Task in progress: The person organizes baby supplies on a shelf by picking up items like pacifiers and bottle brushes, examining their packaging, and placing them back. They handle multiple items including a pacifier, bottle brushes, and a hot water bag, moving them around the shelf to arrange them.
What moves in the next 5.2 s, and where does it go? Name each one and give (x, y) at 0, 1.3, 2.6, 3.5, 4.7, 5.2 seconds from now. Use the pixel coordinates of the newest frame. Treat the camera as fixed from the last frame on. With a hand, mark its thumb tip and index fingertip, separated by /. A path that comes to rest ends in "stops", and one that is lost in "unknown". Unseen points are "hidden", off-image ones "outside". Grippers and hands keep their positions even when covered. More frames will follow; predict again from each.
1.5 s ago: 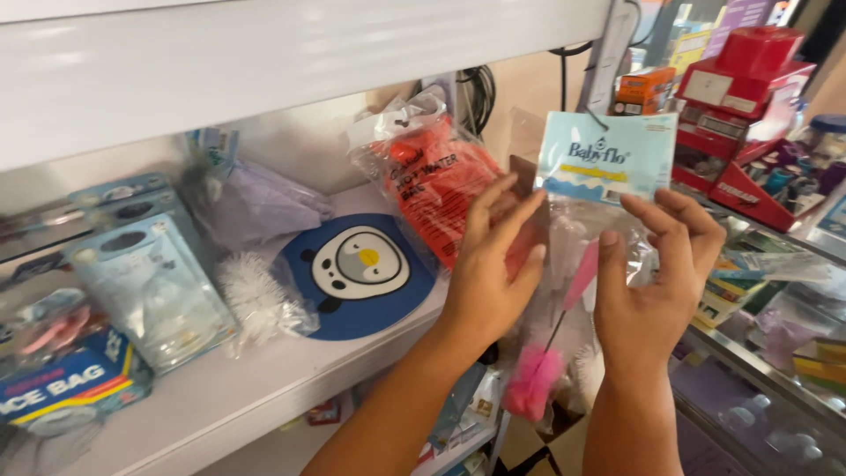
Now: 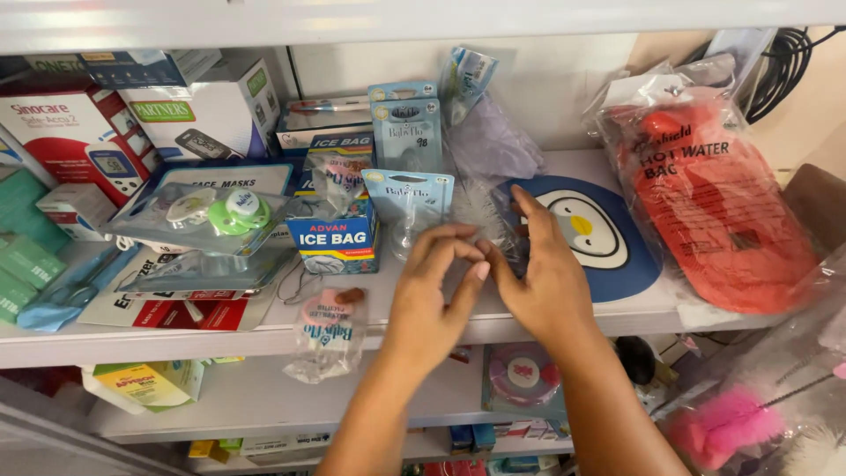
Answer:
white bottle brush in clear Babyflo bag: (478, 178) (563, 212) (657, 391) (662, 392) (668, 389) (671, 390)
left hand: (483, 267)/(476, 257) (535, 285)/(514, 208) (641, 392)/(636, 369) (638, 354)/(642, 316) (668, 387)/(663, 341) (668, 361)/(665, 362)
right hand: (487, 249)/(522, 188) (568, 325)/(587, 320) (689, 361)/(711, 330) (681, 383)/(694, 338) (800, 360)/(771, 324) (771, 352)/(784, 323)

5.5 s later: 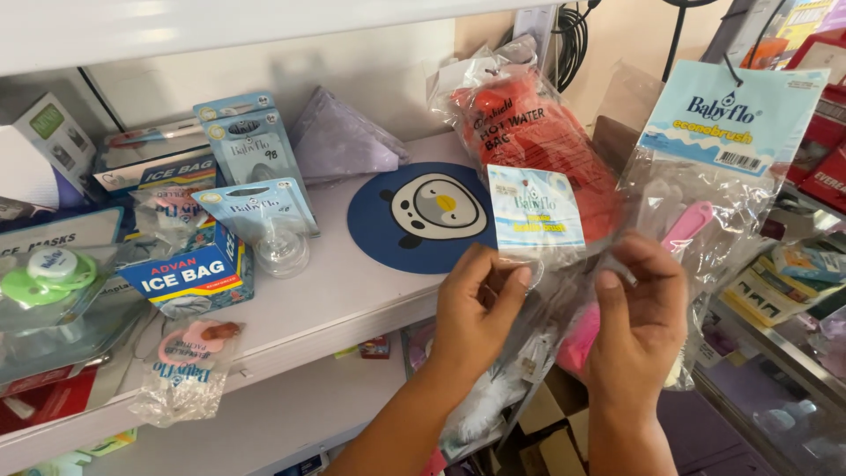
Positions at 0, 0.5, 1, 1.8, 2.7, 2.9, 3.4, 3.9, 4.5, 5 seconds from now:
white bottle brush in clear Babyflo bag: (522, 311) (565, 305) (606, 307) (680, 272) (675, 208) (678, 209) (677, 218) (704, 229) (697, 233) (706, 230)
pink-handled Babyflo econobrush pack: (694, 218) (694, 218) (694, 218) (694, 218) (694, 218) (694, 218) (694, 218) (694, 218) (684, 235) (680, 244)
left hand: (526, 274)/(519, 275) (589, 321)/(580, 289) (594, 263)/(587, 221) (650, 220)/(687, 185) (658, 125)/(682, 62) (654, 121)/(676, 55) (655, 137)/(678, 73) (657, 161)/(670, 101) (652, 177)/(649, 149) (657, 173)/(652, 156)
right hand: (603, 275)/(631, 253) (600, 279)/(613, 243) (646, 268)/(684, 240) (733, 217)/(723, 200) (728, 106)/(739, 72) (723, 104)/(736, 68) (732, 123)/(747, 86) (756, 175)/outside (711, 208)/(778, 163) (671, 254)/(754, 194)

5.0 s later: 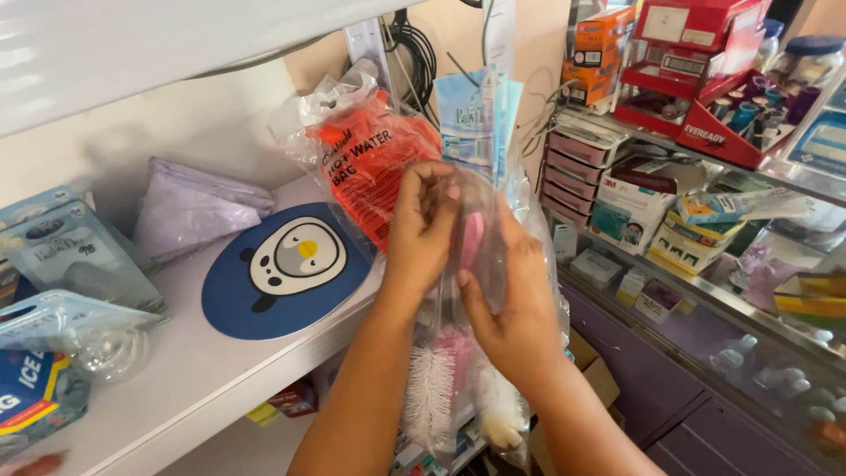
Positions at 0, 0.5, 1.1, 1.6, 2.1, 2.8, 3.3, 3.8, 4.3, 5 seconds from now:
white bottle brush in clear Babyflo bag: (452, 258) (355, 398) stops
pink-handled Babyflo econobrush pack: (500, 251) (523, 244) (523, 244) (523, 244) hidden hidden hidden hidden hidden hidden
pink pacifier in small clear bag: outside outside outside outside outside outside (73, 461) (172, 368) (118, 393) (119, 385)
left hand: (455, 189)/(448, 173) (483, 245)/(478, 196) (395, 299)/(389, 256) (188, 379)/(177, 349) outside outside outside (135, 446)/(106, 415) outside outside
right hand: (467, 274)/(505, 203) (503, 273)/(575, 198) (389, 320)/(389, 269) (188, 408)/(172, 360) outside outside (52, 475)/(15, 475) (162, 392)/(142, 381) (68, 452)/(35, 440) outside

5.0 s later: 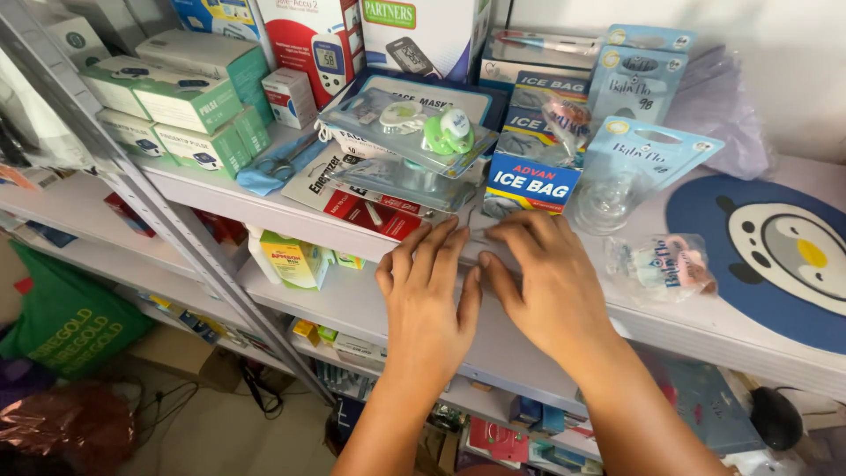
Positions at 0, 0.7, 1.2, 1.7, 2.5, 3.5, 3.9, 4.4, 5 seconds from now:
small metal wire hook: (478, 241) (513, 251) (582, 272) (627, 275) (557, 255) (611, 283) (633, 284) (741, 340) (706, 342)
left hand: (475, 273)/(461, 231) (492, 278)/(489, 237) (579, 288)/(591, 253) (603, 285)/(609, 274) (521, 275)/(523, 263) (562, 296)/(570, 280) (598, 289)/(605, 277) (765, 347)/(761, 333) (729, 322)/(725, 315)
right hand: (487, 262)/(493, 238) (522, 264)/(534, 253) (609, 279)/(605, 265) (650, 289)/(659, 269) (583, 279)/(582, 266) (613, 324)/(622, 283) (635, 329)/(653, 285) (758, 360)/(783, 349) (730, 350)/(741, 348)

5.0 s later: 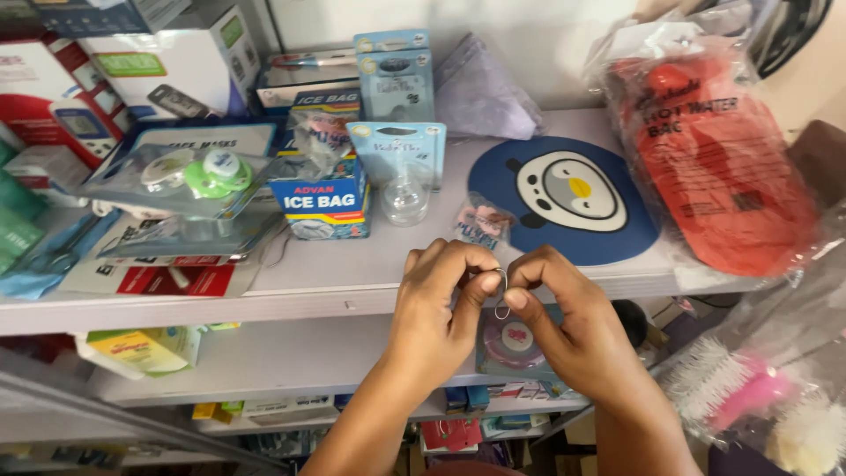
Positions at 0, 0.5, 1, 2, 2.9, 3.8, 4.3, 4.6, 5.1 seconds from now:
pink pacifier in small clear bag: (482, 225) (482, 225) (482, 225) (482, 225) (482, 225) (482, 225) (561, 208) (570, 226) (576, 214)
small metal wire hook: (501, 294) (452, 281) (506, 265) (602, 250) (527, 265) (421, 238) (462, 233) (519, 221) (518, 215)
left hand: (495, 275)/(489, 270) (441, 265)/(433, 259) (500, 264)/(493, 247) (595, 259)/(593, 217) (514, 289)/(511, 268) (408, 252)/(409, 240) (448, 234)/(447, 223) (502, 232)/(509, 218) (508, 249)/(509, 229)
right hand: (507, 297)/(515, 292) (464, 320)/(478, 271) (508, 303)/(522, 278) (599, 285)/(615, 262) (548, 254)/(551, 241) (481, 265)/(479, 252) (581, 199)/(599, 191) (553, 235)/(549, 210) (537, 230)/(535, 212)

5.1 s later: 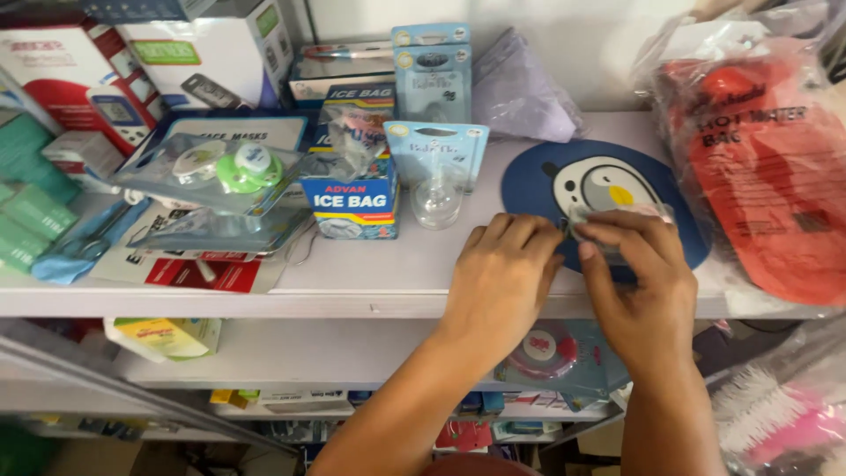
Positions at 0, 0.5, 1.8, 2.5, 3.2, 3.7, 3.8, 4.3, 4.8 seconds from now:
green pacifier in blue Babyflo blister pack: (205, 169) (205, 169) (205, 169) (205, 169) (190, 157) (218, 191) (235, 204) (453, 193) (645, 200)
left hand: (553, 262)/(555, 242) (399, 285)/(397, 273) (172, 312)/(153, 301) (182, 301)/(144, 265) (200, 304)/(164, 266) (186, 313)/(162, 254) (197, 298)/(178, 253) (416, 282)/(377, 226) (557, 264)/(536, 194)
right hand: (586, 245)/(586, 226) (422, 279)/(415, 261) (238, 262)/(233, 243) (222, 235)/(218, 205) (231, 190)/(234, 190) (295, 286)/(306, 279) (309, 320)/(326, 311) (521, 301)/(558, 252) (700, 274)/(707, 240)

